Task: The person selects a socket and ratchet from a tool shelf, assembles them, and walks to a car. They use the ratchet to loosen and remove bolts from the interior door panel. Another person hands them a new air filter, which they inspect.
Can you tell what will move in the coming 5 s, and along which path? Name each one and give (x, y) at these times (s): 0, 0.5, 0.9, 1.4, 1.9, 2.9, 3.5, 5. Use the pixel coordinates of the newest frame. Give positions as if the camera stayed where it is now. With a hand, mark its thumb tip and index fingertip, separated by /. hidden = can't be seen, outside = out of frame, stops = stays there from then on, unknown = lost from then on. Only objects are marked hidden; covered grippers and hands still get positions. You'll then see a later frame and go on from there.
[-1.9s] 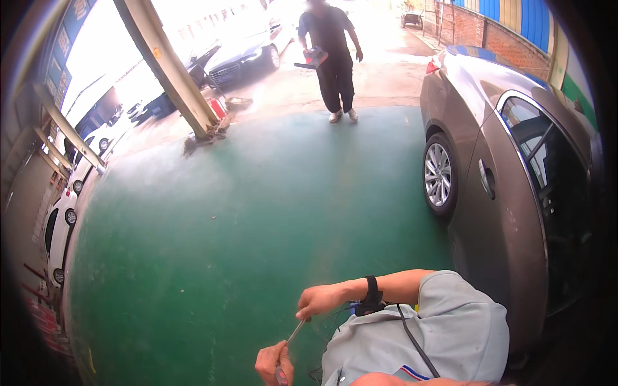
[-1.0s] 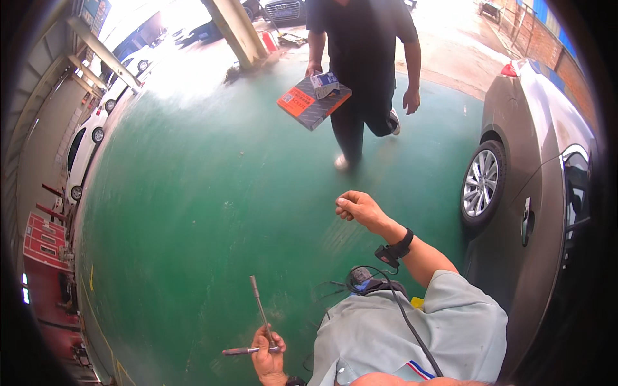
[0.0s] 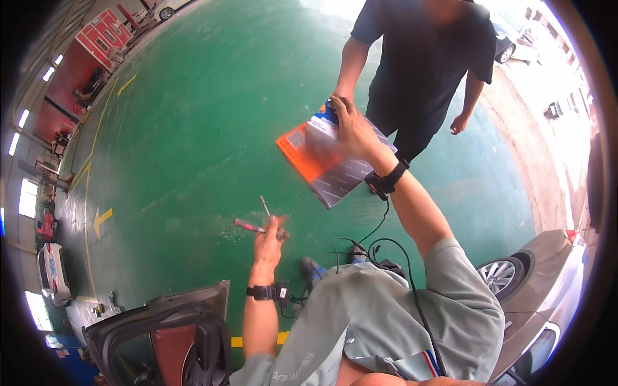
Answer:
ratchet wrench with long socket extension: (266, 224) (301, 175) (226, 192) (165, 238) (185, 246) (272, 246) (301, 232) (295, 204)
flat grey and orange air filter box: (326, 164) (324, 149) (265, 166) (187, 181) (197, 205) (262, 275) (318, 257) (318, 257)
small blue and white oil filter box: (326, 124) (334, 147) (352, 156) (240, 129) (202, 122) (180, 109) (176, 123) (211, 105)
left hand: (273, 219)/(284, 219) (321, 173)/(323, 176) (239, 200)/(246, 194) (184, 221)/(184, 213) (199, 225)/(199, 223) (274, 239)/(283, 237) (300, 227)/(309, 236) (225, 138)/(239, 157)
right hand: (322, 148)/(337, 99) (325, 167)/(351, 123) (346, 160)/(342, 141) (259, 117)/(249, 119) (233, 105)/(228, 118) (199, 107)/(198, 119) (179, 143)/(181, 154) (206, 131)/(214, 147)

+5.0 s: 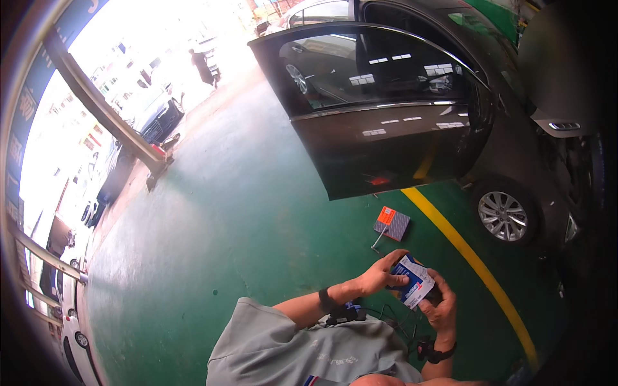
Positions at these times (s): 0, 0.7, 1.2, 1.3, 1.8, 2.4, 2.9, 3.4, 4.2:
small blue and white oil filter box: (411, 281) (381, 270) (376, 264) (380, 266) (390, 270) (486, 309) (533, 305) hidden hidden
left hand: (408, 279)/(410, 253) (377, 264)/(381, 243) (362, 246)/(376, 246) (366, 248)/(380, 249) (381, 250)/(394, 256) (486, 287)/(484, 291) (533, 287)/(527, 294) (567, 293)/(560, 302) unknown
right hand: (423, 301)/(429, 273) (400, 278)/(400, 261) (414, 277)/(417, 259) (411, 281)/(415, 264) (404, 297)/(429, 266) (504, 315)/(501, 316) (542, 319)/(547, 321) unknown

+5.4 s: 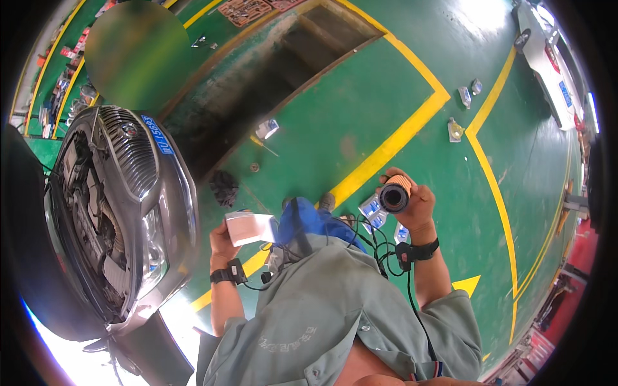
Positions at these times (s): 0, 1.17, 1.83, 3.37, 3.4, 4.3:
small blue and white oil filter box: (249, 228) (287, 266) (337, 268) (307, 227) (308, 226) hidden
orange cylindrical oil filter with black ends: (396, 194) (354, 79) (355, 109) (339, 79) (343, 69) outside
left hand: (223, 218)/(241, 213) (272, 266)/(270, 273) (329, 266)/(322, 274) (306, 240)/(311, 235) (308, 239)/(314, 236) outside
right hand: (414, 188)/(388, 171) (360, 65)/(346, 70) (344, 106)/(344, 108) (331, 75)/(331, 79) (335, 68)/(335, 71) outside

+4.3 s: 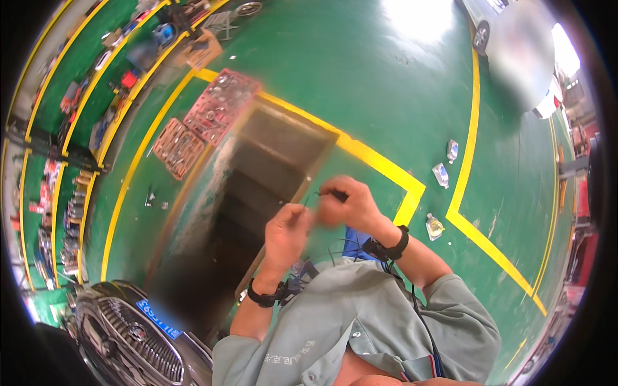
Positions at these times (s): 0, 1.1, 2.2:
orange cylindrical oil filter with black ends: (331, 207) outside outside
black rubber O-ring: (307, 205) (310, 11) hidden
left hand: (308, 214)/(308, 212) (303, 12)/(304, 11) outside
right hand: (328, 192)/(325, 191) outside outside

